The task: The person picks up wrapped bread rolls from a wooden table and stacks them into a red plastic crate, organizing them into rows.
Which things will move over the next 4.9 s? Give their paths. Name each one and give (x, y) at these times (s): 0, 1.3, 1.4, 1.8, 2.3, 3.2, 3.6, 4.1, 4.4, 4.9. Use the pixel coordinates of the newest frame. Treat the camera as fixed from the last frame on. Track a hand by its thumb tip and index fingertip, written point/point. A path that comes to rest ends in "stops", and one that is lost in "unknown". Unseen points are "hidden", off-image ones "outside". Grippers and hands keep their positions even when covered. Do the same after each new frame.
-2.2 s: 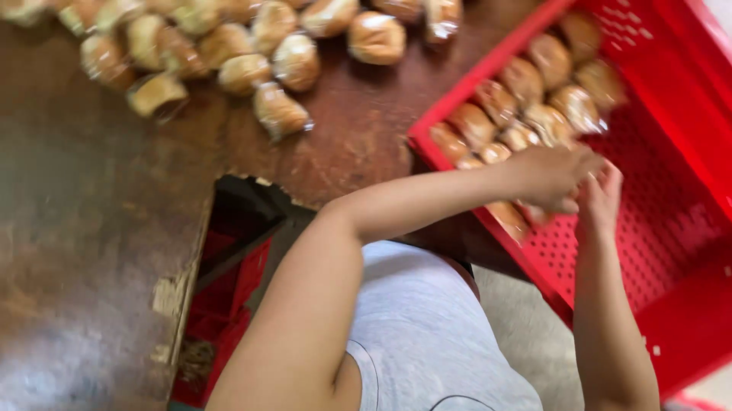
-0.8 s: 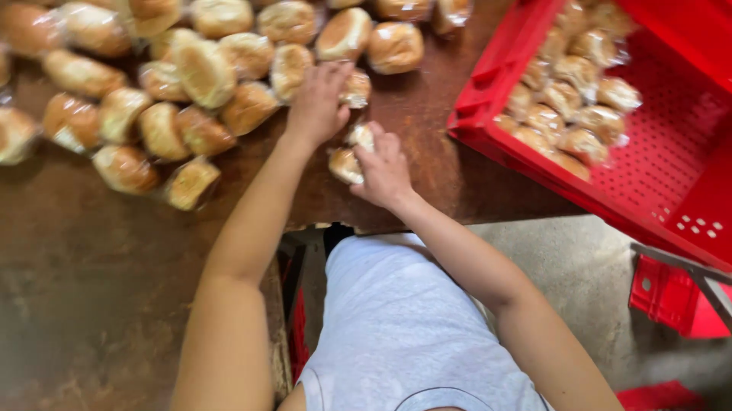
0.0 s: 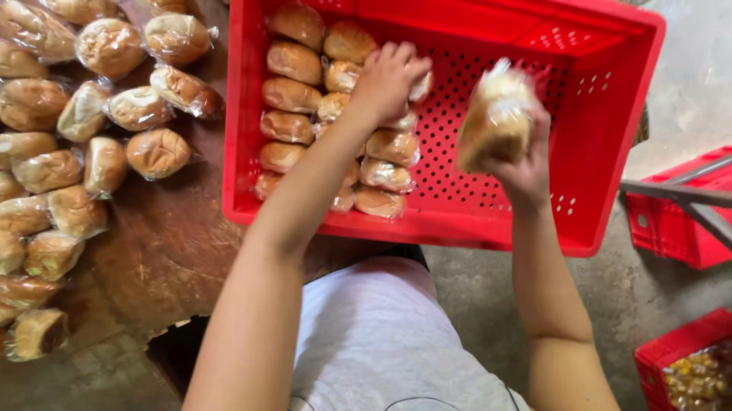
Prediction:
wrapped golden roll: (492, 139) (331, 54) (333, 80) (333, 80) (333, 80) (333, 80) (333, 80) (333, 80) (333, 80) hidden
wrapped pale roll: (506, 94) (261, 89) (247, 88) (247, 88) hidden hidden hidden hidden hidden hidden
wrapped golden roll: (414, 83) (362, 48) (362, 48) (362, 48) (362, 48) (362, 48) (362, 48) (362, 48) hidden hidden
wrapped oval roll: (185, 91) (185, 91) (185, 91) (193, 104) (343, 46) (353, 47) (353, 47) (353, 47) hidden hidden
wrapped golden roll: hidden hidden hidden (114, 40) (114, 40) (118, 14) outside (405, 166) (393, 193) (403, 156)
left hand: (410, 100)/(430, 62) (179, 211)/(148, 187) (167, 199)/(134, 174) (89, 196)/(62, 175) (350, 102)/(328, 70) (149, 23)/outside (174, 7)/outside (248, 115)/(238, 93) (197, 198)/(193, 184) (323, 235)/(317, 208)
right hand: (479, 163)/(516, 102) (294, 69)/(290, 48) (209, 108)/(203, 85) (194, 112)/(207, 83) (353, 71)/(347, 33) (292, 84)/(295, 56) (246, 139)/(252, 88) (415, 168)/(417, 150) (400, 197)/(399, 177) (408, 151)/(411, 135)

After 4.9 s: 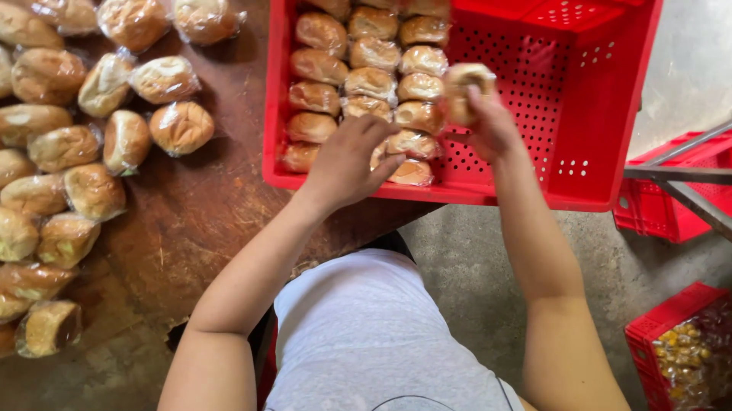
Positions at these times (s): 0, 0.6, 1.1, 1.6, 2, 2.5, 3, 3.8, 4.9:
wrapped golden roll: (467, 91) (310, 133) hidden hidden hidden hidden hidden (285, 179) (285, 179)
wrapped pale oval roll: (11, 234) (11, 234) (11, 234) (48, 223) (133, 241) (203, 159) (209, 240) (291, 106) (291, 106)
wrapped round pale-sided roll: (126, 142) (126, 142) (126, 142) (113, 120) (141, 239) (198, 189) (235, 247) (289, 142) (289, 142)
wrapped browned roll: (66, 240) (66, 240) (66, 240) (78, 254) (21, 271) (21, 271) (120, 268) (186, 227) (295, 69)
wrapped golden roll: (34, 195) (34, 195) (34, 195) (34, 195) (34, 195) (23, 195) (129, 237) (150, 202) (283, 34)
wrapped round orange-brown roll: (181, 128) (181, 128) (181, 128) (181, 128) (181, 128) (181, 128) (181, 128) (181, 128) (169, 101)
left hand: (400, 159)/(396, 130) (211, 188)/(192, 174) (42, 250)/(15, 239) (41, 226)/(21, 225) (103, 225)/(108, 223) (37, 210)/(28, 197) (153, 256)/(122, 237) (162, 226)/(156, 183) (191, 108)/(155, 94)
right hand: (470, 87)/(465, 75) (326, 144)/(325, 114) (269, 115)/(271, 103) (100, 125)/(131, 102) (129, 251)/(126, 218) (202, 207)/(195, 178) (235, 257)/(221, 221) (294, 82)/(301, 42) (312, 47)/(313, 19)

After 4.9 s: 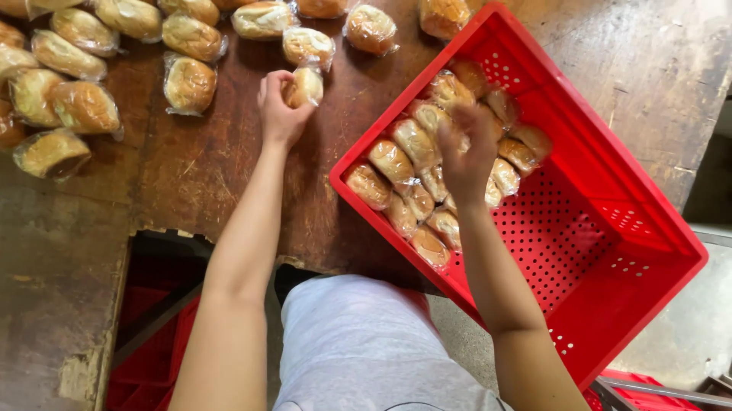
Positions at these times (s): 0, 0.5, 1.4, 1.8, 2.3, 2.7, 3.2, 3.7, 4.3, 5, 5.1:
wrapped round orange-brown roll: (303, 88) (493, 65) (444, 72) stops
wrapped pale oval roll: (263, 19) (263, 19) (267, 59) (490, 126) (477, 62) (464, 50) (462, 34) stops
wrapped round pale roll: hidden hidden hidden hidden hidden outside outside outside outside (386, 215) (398, 216)
wrapped golden roll: hidden hidden hidden hidden hidden hidden outside outside outside (403, 188) (405, 178)
pair of wrapped pale rolls: hidden hidden hidden hidden hidden hidden outside outside outside (463, 142) (469, 161)
left hand: (317, 104)/(299, 78) (327, 156)/(322, 132) (277, 73)/(248, 53) (388, 171)/(402, 140) (205, 176)/(204, 156) (113, 95)/(106, 64) outside outside (7, 115)/outside (438, 179)/(469, 148) (444, 181)/(475, 162)
right hand: (443, 126)/(454, 110) (470, 86)/(502, 63) (385, 219)/(406, 189) (465, 143)/(515, 142) (496, 70)/(503, 78) (453, 71)/(469, 54) outside outside outside (384, 229)/(406, 206) (397, 229)/(429, 204)

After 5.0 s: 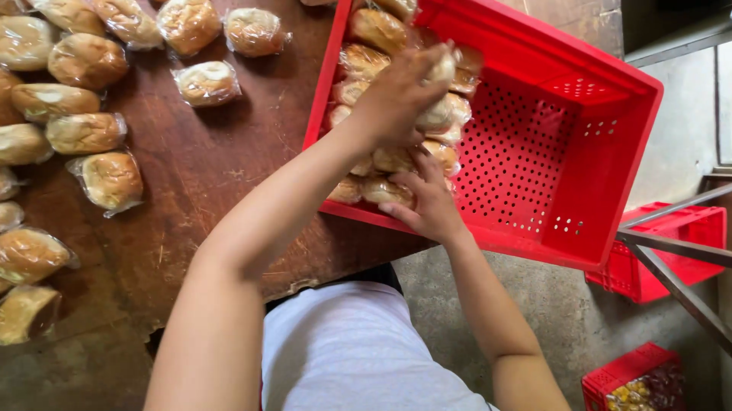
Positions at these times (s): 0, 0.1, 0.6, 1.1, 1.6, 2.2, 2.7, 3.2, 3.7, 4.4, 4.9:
wrapped round pale roll: (387, 192) (398, 187) (407, 185) (393, 190) (378, 195) stops
pair of wrapped pale rolls: (437, 91) (440, 108) (425, 102) hidden hidden hidden (410, 90) (410, 90) (410, 90) (410, 90) hidden
wrapped pale-topped roll: (207, 83) (207, 83) (207, 83) (207, 83) (188, 88) (182, 147) (214, 235) (471, 158) outside (439, 4) hidden
wrapped golden roll: (111, 180) (111, 180) (111, 180) (111, 180) (168, 164) (201, 167) (235, 258) (445, 204) (432, 43) (428, 43) hidden
wrapped oblong golden roll: (85, 132) (85, 132) (85, 132) (85, 132) (85, 132) (126, 148) (132, 146) (417, 57) (403, 53) hidden hidden
left hand: (422, 136)/(440, 93) (427, 135)/(449, 104) (443, 142)/(448, 114) (429, 195)/(428, 159) (194, 168)/(155, 155) (171, 153)/(138, 142) (148, 164)/(142, 97) (431, 69)/(412, 36) (414, 99)/(407, 70) (401, 173)/(406, 134) outside
right hand: (389, 205)/(401, 174) (401, 199)/(422, 164) (405, 195)/(435, 153) (441, 107)/(461, 81) (210, 96)/(218, 55) (218, 189)/(203, 143) (249, 268)/(235, 229) (451, 232)/(457, 187) (438, 63)/(452, 32) (438, 34)/(468, 6) outside

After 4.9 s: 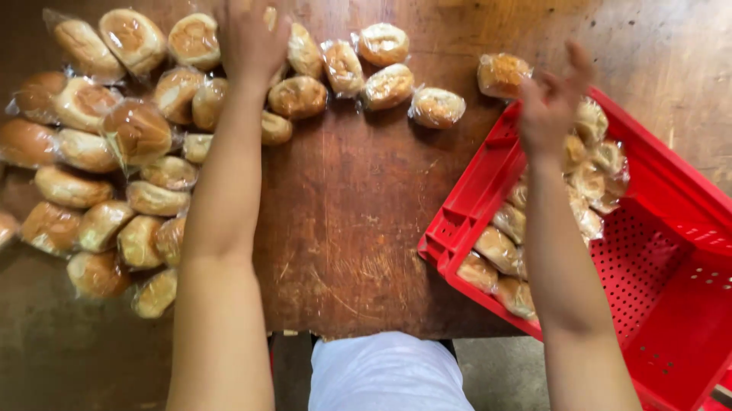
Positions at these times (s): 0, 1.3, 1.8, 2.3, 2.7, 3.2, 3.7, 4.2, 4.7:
wrapped brown roll: (297, 97) (303, 189) (250, 208) (252, 207) (260, 199) (261, 196) (266, 197) (254, 195) (261, 180)
wrapped pale golden roll: hidden (349, 205) (349, 205) (349, 205) (297, 206) (297, 205) (294, 207) (290, 209) (287, 191)
wrapped golden roll: hidden (350, 206) (314, 190) (309, 211) (294, 203) (294, 203) (325, 186) (322, 209) (317, 198)
wrapped golden roll: (437, 107) (389, 197) (372, 204) (372, 204) (372, 204) (376, 179) (388, 211) (336, 203) (326, 189)
left hand: (294, 26)/(275, 7) (288, 185)/(295, 171) (263, 222)/(233, 203) (268, 226)/(235, 188) (306, 226)/(279, 188) (308, 223)/(278, 195) (337, 198)/(341, 165) (256, 208)/(237, 184) (303, 214)/(280, 174)
right hand: (527, 89)/(568, 54) (367, 219)/(383, 184) (352, 197)/(358, 155) (323, 198)/(333, 170) (340, 198)/(357, 175) (403, 193)/(409, 165) (401, 200)/(428, 181) (358, 193)/(374, 164) (328, 212)/(337, 173)

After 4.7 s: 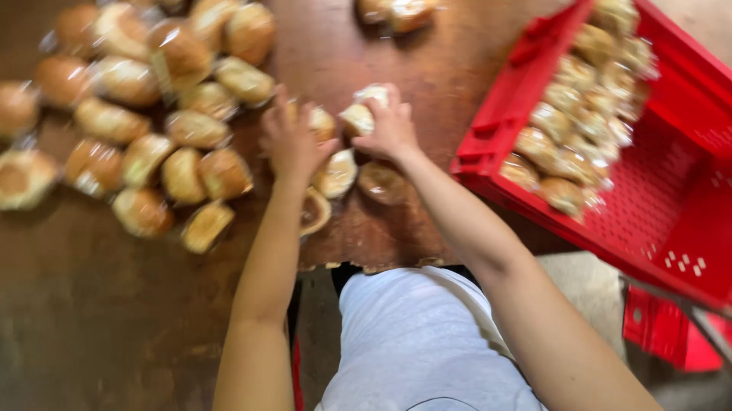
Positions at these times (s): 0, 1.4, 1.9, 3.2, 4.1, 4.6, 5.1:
wrapped golden roll: (374, 99) (702, 192) (692, 186) hidden hidden hidden hidden
wrapped pale squarish roll: (336, 174) (336, 174) (336, 174) (336, 174) (314, 136) (276, 163) (276, 163)
wrapped round dark-bottomed roll: (312, 210) (312, 210) (312, 210) (328, 199) (382, 157) (295, 156) (295, 156)
wrapped orange-brown roll: (383, 183) (383, 183) (383, 183) (369, 181) (404, 130) (326, 145) (326, 145)
wrapped browned roll: (225, 174) (225, 174) (225, 174) (225, 174) (225, 174) (225, 174) (263, 171)
left hand: (335, 148)/(309, 107) (620, 208)/(607, 183) (622, 207)/(623, 169) (339, 219)/(331, 181) (336, 159)/(321, 139) (284, 159)/(257, 130) (270, 198)/(239, 163)
right hand: (359, 145)/(364, 104) (638, 217)/(637, 204) (613, 231)/(604, 223) (382, 191)/(387, 155) (382, 179)/(397, 146) (391, 179)/(419, 146) (335, 192)/(326, 169)

